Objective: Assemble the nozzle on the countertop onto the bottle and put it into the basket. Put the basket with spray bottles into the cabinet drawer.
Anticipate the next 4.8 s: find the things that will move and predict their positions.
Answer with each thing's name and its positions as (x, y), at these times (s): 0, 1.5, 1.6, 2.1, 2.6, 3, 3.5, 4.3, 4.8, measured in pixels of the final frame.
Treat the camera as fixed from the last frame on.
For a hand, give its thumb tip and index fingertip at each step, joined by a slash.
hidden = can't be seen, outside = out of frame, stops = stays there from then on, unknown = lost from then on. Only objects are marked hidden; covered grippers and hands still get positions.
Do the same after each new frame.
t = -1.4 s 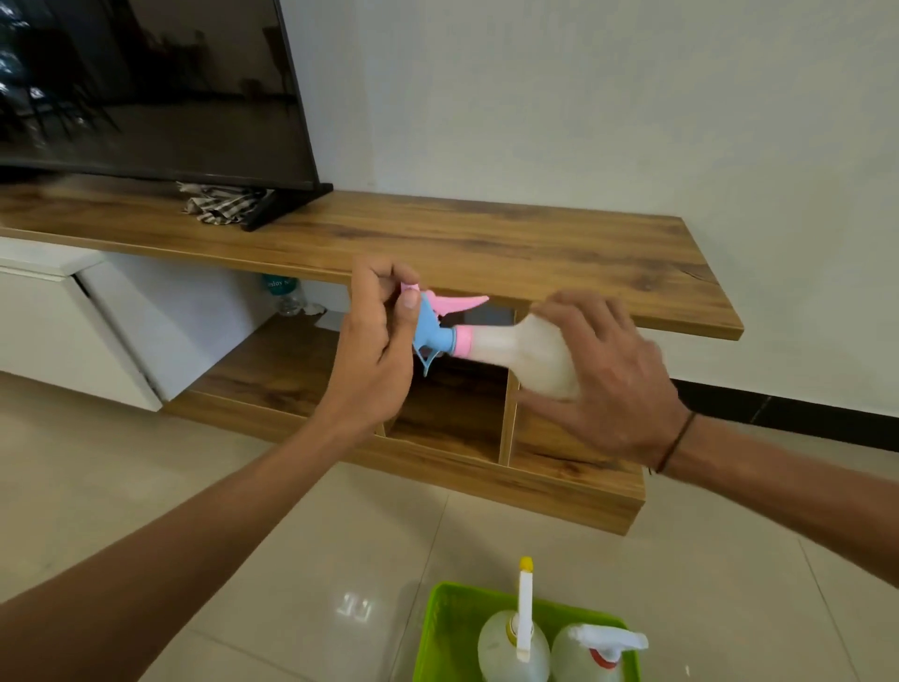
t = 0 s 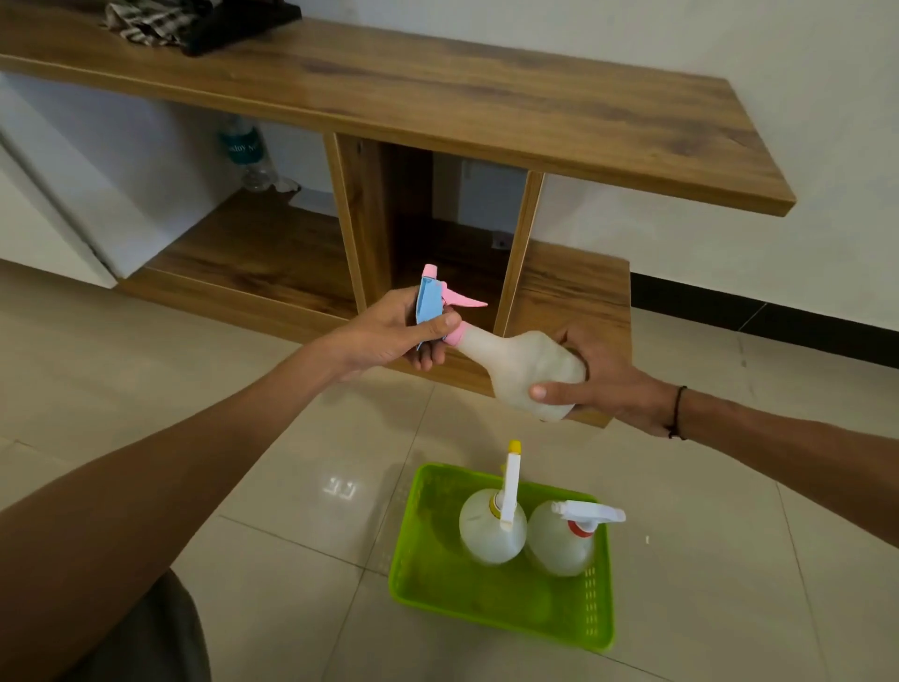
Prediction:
spray bottle with blue and pink nozzle: (506, 359) (439, 566) (438, 566) (435, 565) (435, 565) (435, 565) (381, 519) (174, 502) outside
green plastic basket: (503, 558) (503, 558) (503, 558) (503, 558) (503, 558) (497, 568) (440, 523) (238, 446) (2, 311)
left hand: (458, 317)/(457, 316) (448, 564)/(439, 530) (450, 576)/(439, 527) (476, 493)/(448, 486) (425, 498)/(396, 502) (413, 503)/(416, 515) (362, 478)/(359, 477) (136, 477)/(143, 475) outside
right hand: (536, 395)/(539, 356) (478, 529)/(463, 480) (478, 524)/(464, 477) (487, 504)/(481, 466) (558, 412)/(552, 442) (577, 541)/(572, 556) (540, 514)/(512, 497) (336, 396)/(333, 391) (201, 275)/(212, 277)

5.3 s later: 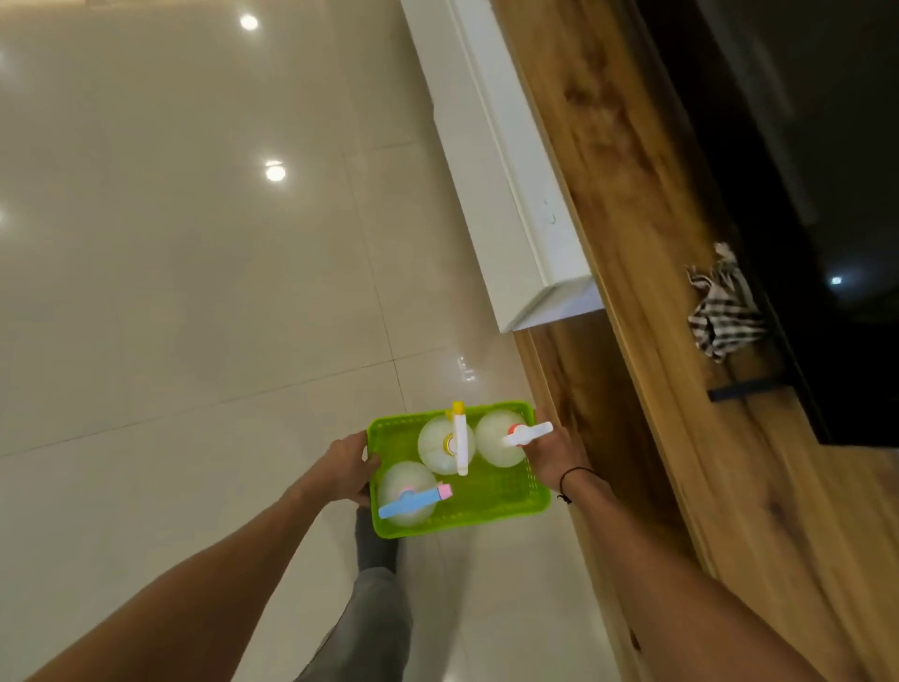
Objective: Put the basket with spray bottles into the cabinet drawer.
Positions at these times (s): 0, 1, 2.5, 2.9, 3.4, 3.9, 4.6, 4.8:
spray bottle with blue and pink nozzle: (409, 494) (429, 420) stops
green plastic basket: (458, 471) (459, 399) stops
white cabinet drawer: (485, 176) (485, 176) (478, 183) (460, 171) (436, 180) (417, 181) (396, 219) (396, 219)
left hand: (373, 456)/(378, 453) (404, 399)/(403, 396) (488, 287)/(483, 297) (469, 282)/(454, 286) (395, 300)/(386, 302) (340, 316)/(339, 314) (374, 360)/(391, 383) (412, 376)/(412, 393)
right hand: (520, 435)/(525, 441) (500, 375)/(498, 366) (527, 328)/(526, 305) (483, 307)/(466, 314) (401, 307)/(394, 330) (347, 319)/(342, 337) (420, 342)/(422, 359) (451, 352)/(455, 367)

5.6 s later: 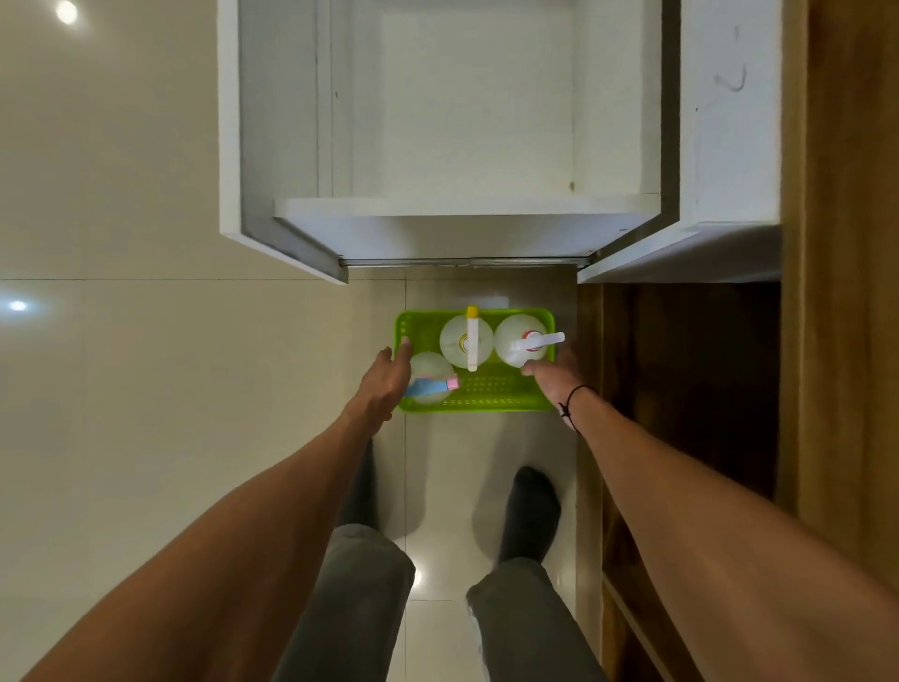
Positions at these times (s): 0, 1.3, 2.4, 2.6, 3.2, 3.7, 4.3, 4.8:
spray bottle with blue and pink nozzle: (428, 380) (237, 429) outside outside outside outside stops
green plastic basket: (476, 363) (511, 397) outside outside outside outside outside outside
white cabinet drawer: (442, 112) (442, 112) (442, 112) (442, 112) (442, 112) (442, 112) (466, 17) (485, 18)
left hand: (406, 335)/(396, 355) (83, 125)/(224, 270) outside outside outside outside outside outside
right hand: (520, 368)/(550, 342) (734, 430)/(724, 371) (468, 38)/(515, 35) (459, 29)/(508, 37) (437, 88)/(480, 96) (437, 116)/(446, 105) (306, 21)/(373, 58) (299, 139)/(252, 87)

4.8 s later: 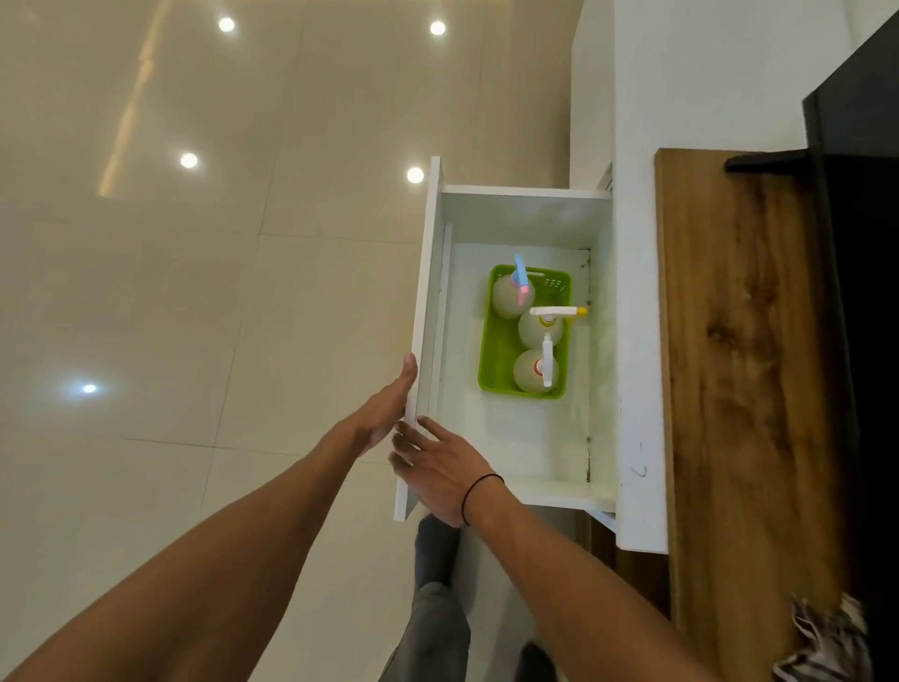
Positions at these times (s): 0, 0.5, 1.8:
white cabinet drawer: (513, 345) (536, 346) (602, 347)
left hand: (411, 352)/(417, 370) (466, 365)/(462, 373) (613, 394)/(599, 400)
right hand: (417, 481)/(394, 447) (456, 492)/(448, 456) (583, 503)/(589, 476)

